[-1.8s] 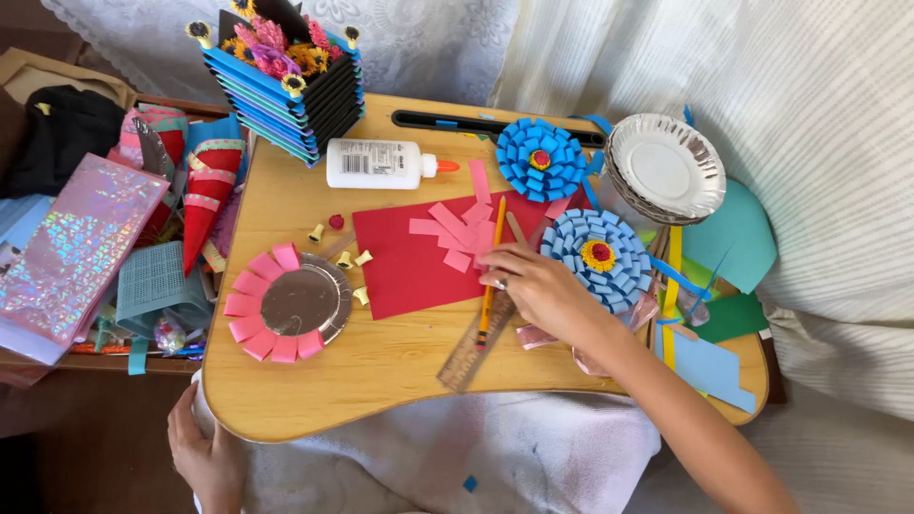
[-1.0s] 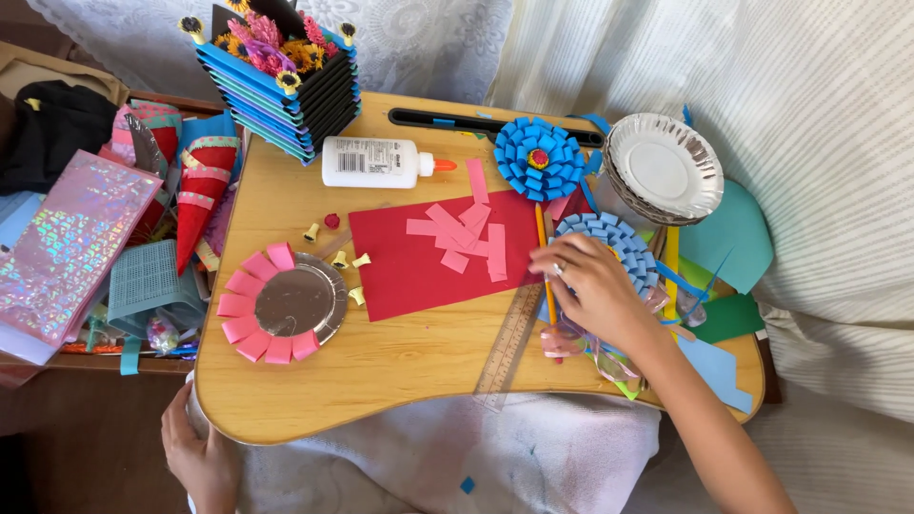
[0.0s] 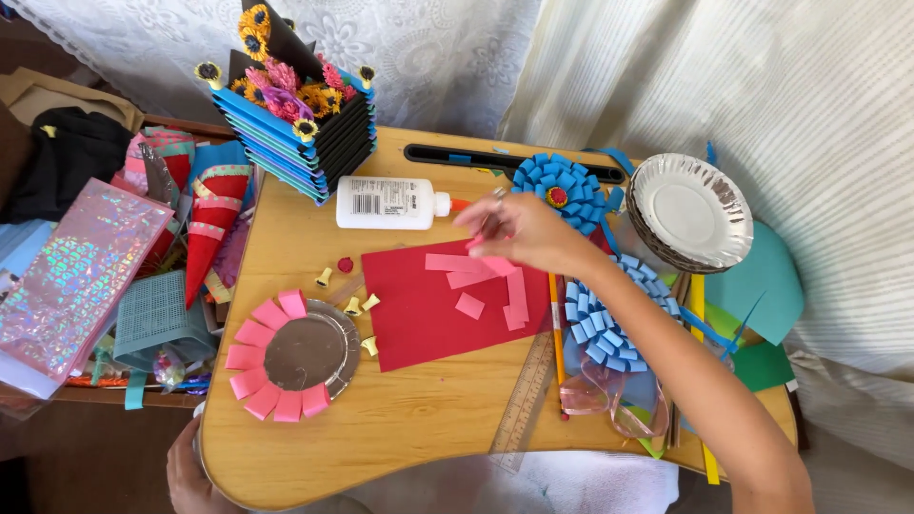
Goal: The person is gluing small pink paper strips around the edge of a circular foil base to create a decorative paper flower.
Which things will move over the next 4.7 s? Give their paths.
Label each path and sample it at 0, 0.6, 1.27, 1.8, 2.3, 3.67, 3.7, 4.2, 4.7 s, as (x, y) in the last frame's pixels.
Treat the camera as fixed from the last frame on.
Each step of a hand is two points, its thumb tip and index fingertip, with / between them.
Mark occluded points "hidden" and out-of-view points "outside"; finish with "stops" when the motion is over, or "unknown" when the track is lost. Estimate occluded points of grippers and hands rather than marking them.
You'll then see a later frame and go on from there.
foil plate with pink paper petals: (294, 356) (294, 356) (321, 485) outside outside outside stops
pink paper strip: (478, 238) (512, 311) (598, 405) (591, 450) (594, 469) (585, 468) (585, 469) (584, 465) (585, 451)
left hand: (228, 447)/(199, 417) (187, 408)/(168, 384) (309, 450)/(286, 423) (537, 463)/(525, 459) (570, 487)/(576, 474) (573, 474)/(590, 456) (574, 474)/(592, 454) (573, 471)/(587, 466) (577, 481)/(584, 451)
right hand: (470, 254)/(454, 228) (521, 303)/(520, 293) (605, 414)/(605, 402) (592, 456)/(608, 435) (602, 471)/(626, 442) (614, 481)/(582, 459) (604, 474)/(583, 457) (576, 496)/(586, 450) (582, 473)/(587, 436)

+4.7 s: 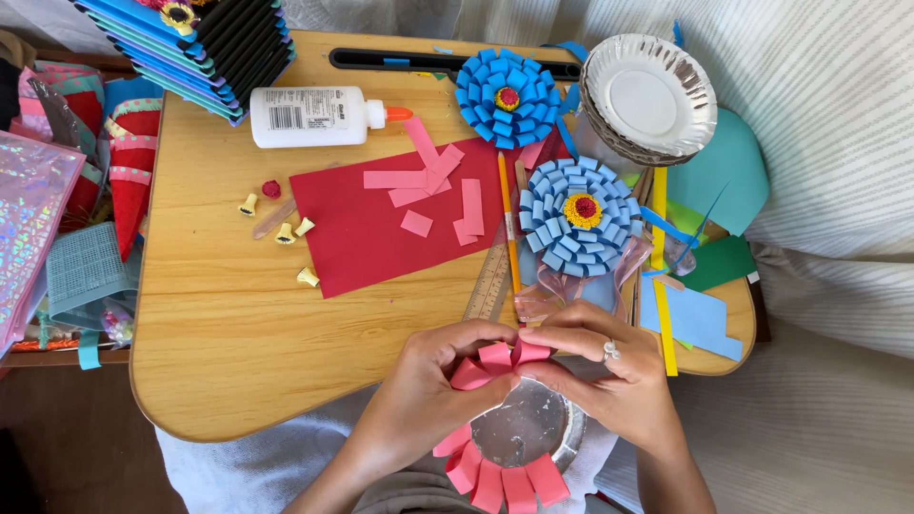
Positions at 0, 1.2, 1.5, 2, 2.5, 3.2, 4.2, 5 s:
foil plate with pink paper petals: (511, 425) (452, 370) (412, 401) (377, 328) stops
pink paper strip: (531, 350) hidden hidden (455, 449) (513, 407) (510, 418) (516, 393) (522, 384)
left hand: (519, 377)/(527, 348) (442, 326)/(447, 302) (408, 357)/(412, 329) (369, 291)/(360, 253) (507, 430)/(505, 398) (514, 422)/(519, 390) (513, 396)/(490, 358) (517, 398)/(498, 356)
right hand: (524, 370)/(526, 331) (567, 397)/(550, 407) (488, 440)/(465, 430) (464, 447)/(464, 448) (519, 411)/(516, 398) (535, 409)/(517, 406) (525, 406)/(520, 391) (528, 389)/(525, 382)

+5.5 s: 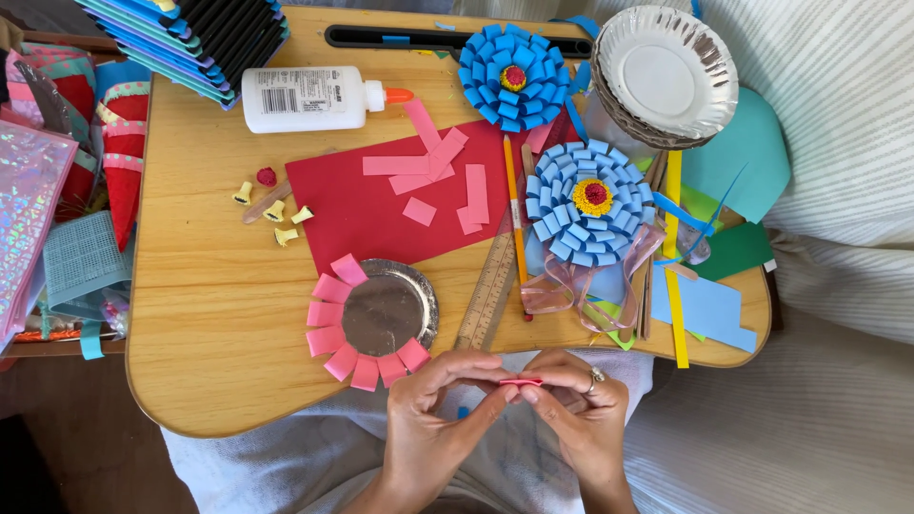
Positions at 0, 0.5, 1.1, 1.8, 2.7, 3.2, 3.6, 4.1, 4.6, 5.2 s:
foil plate with pink paper petals: (373, 320) (373, 320) (373, 320) (366, 312) (373, 312) (373, 312) (373, 310) (371, 310) (357, 316) (286, 313)
pink paper strip: (520, 383) (523, 390) (407, 290) (370, 262) (372, 258) (371, 255) (370, 255) (372, 256) (371, 259) (404, 348)
left hand: (515, 389)/(499, 364) (509, 395)/(500, 376) (361, 363)/(364, 346) (329, 327)/(344, 296) (341, 332)/(360, 272) (345, 329)/(361, 270) (342, 329)/(350, 266) (334, 324)/(346, 266) (303, 317)/(326, 266) (387, 369)/(394, 342)
right hand: (523, 389)/(522, 379) (516, 400)/(516, 382) (406, 289)/(400, 296) (364, 258)/(372, 262) (363, 260)/(371, 261) (366, 262)/(362, 251) (367, 253)/(363, 250) (366, 258)/(363, 246) (372, 255)/(368, 249) (404, 333)/(391, 321)

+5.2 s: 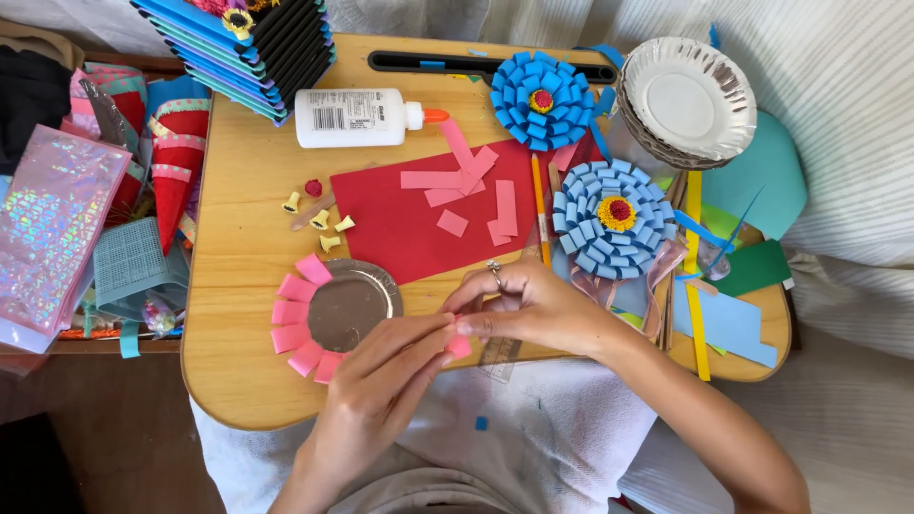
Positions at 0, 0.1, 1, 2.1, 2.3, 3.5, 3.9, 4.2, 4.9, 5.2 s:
white glue bottle with orange tip: (360, 117) (360, 117) (360, 117) (524, 37) (612, 195) (633, 324) (623, 319) (592, 313) (547, 303) (550, 291)
pink paper strip: (457, 343) (464, 347) (416, 363) (437, 366) (462, 331) (475, 343) (479, 345) (474, 345) (455, 350) (455, 351)
left hand: (444, 360)/(452, 335) (447, 356)/(458, 334) (391, 363)/(387, 357) (425, 369)/(434, 353) (451, 333)/(460, 313) (458, 340)/(465, 331) (467, 362)/(468, 367) (465, 367)/(474, 359) (444, 373)/(456, 363) (446, 373)/(454, 361)
right hand: (456, 329)/(441, 319) (460, 335)/(442, 315) (423, 332)/(398, 317) (511, 49)/(514, 7) (608, 219)/(605, 164) (634, 339)/(671, 294) (618, 335)/(663, 284) (583, 330)/(628, 280) (538, 320)/(575, 271) (549, 307)/(576, 268)

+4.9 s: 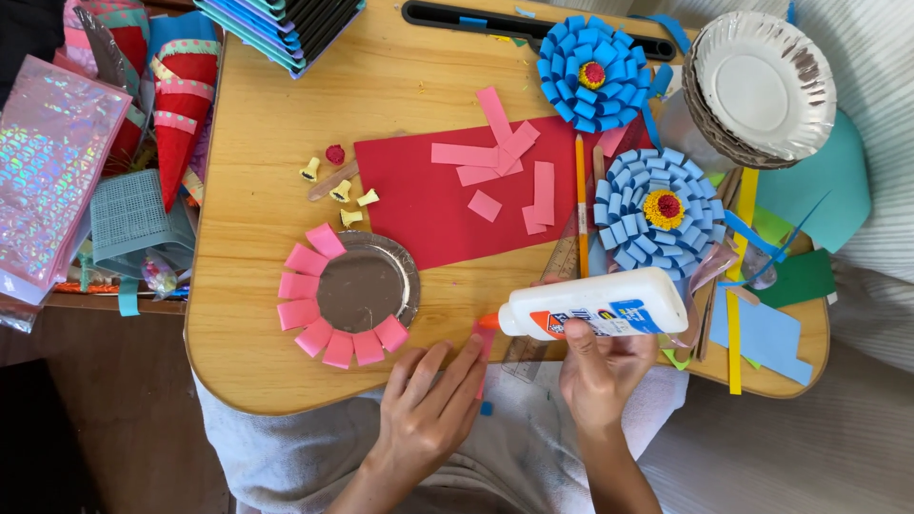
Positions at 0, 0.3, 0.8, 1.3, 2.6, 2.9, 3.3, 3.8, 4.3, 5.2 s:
white glue bottle with orange tip: (590, 308) (593, 294) (640, 284) (648, 298) (647, 317) (659, 313) (666, 312) (680, 315) (597, 259) (576, 252)
pink paper strip: (483, 350) (483, 351) (485, 311) (493, 316) (493, 316) (493, 316) (493, 316) (493, 316) (489, 315) (484, 314)
left hand: (469, 374)/(482, 364) (471, 374)/(481, 361) (505, 350)/(499, 336) (525, 354)/(523, 345) (523, 378)/(544, 382) (531, 383)/(548, 382) (543, 390)/(558, 381) (538, 433)/(543, 427) (484, 358)/(487, 317) (476, 368)/(484, 318)
right hand: (575, 324)/(622, 275) (589, 311)/(620, 269) (668, 288)/(649, 249) (667, 316)/(673, 265) (682, 320)/(637, 286) (696, 320)/(655, 287) (704, 318)/(664, 286) (708, 326)/(674, 286) (580, 277)/(626, 232) (551, 271)/(595, 227)

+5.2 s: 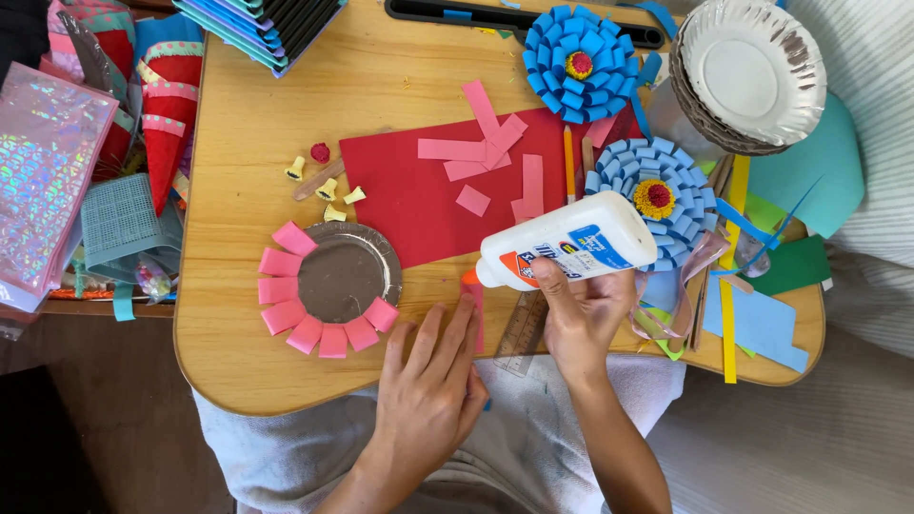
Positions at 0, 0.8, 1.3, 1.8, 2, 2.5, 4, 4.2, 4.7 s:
white glue bottle with orange tip: (566, 246) (575, 247) (559, 249) (567, 249) (596, 253) (592, 309) (544, 252) stops
left hand: (468, 365)/(475, 315) (469, 366)/(475, 312) (468, 366)/(475, 314) (468, 367)/(476, 313) (468, 366)/(475, 313) (469, 351)/(471, 334) (458, 352)/(468, 344) (461, 352)/(469, 342) (452, 354)/(467, 344)
right hand: (541, 266)/(584, 220) (548, 268)/(593, 223) (530, 269)/(569, 227) (537, 270)/(576, 228) (570, 272)/(621, 228) (594, 344)/(586, 299) (510, 282)/(489, 262) (508, 270)/(494, 258) (515, 280)/(497, 261)

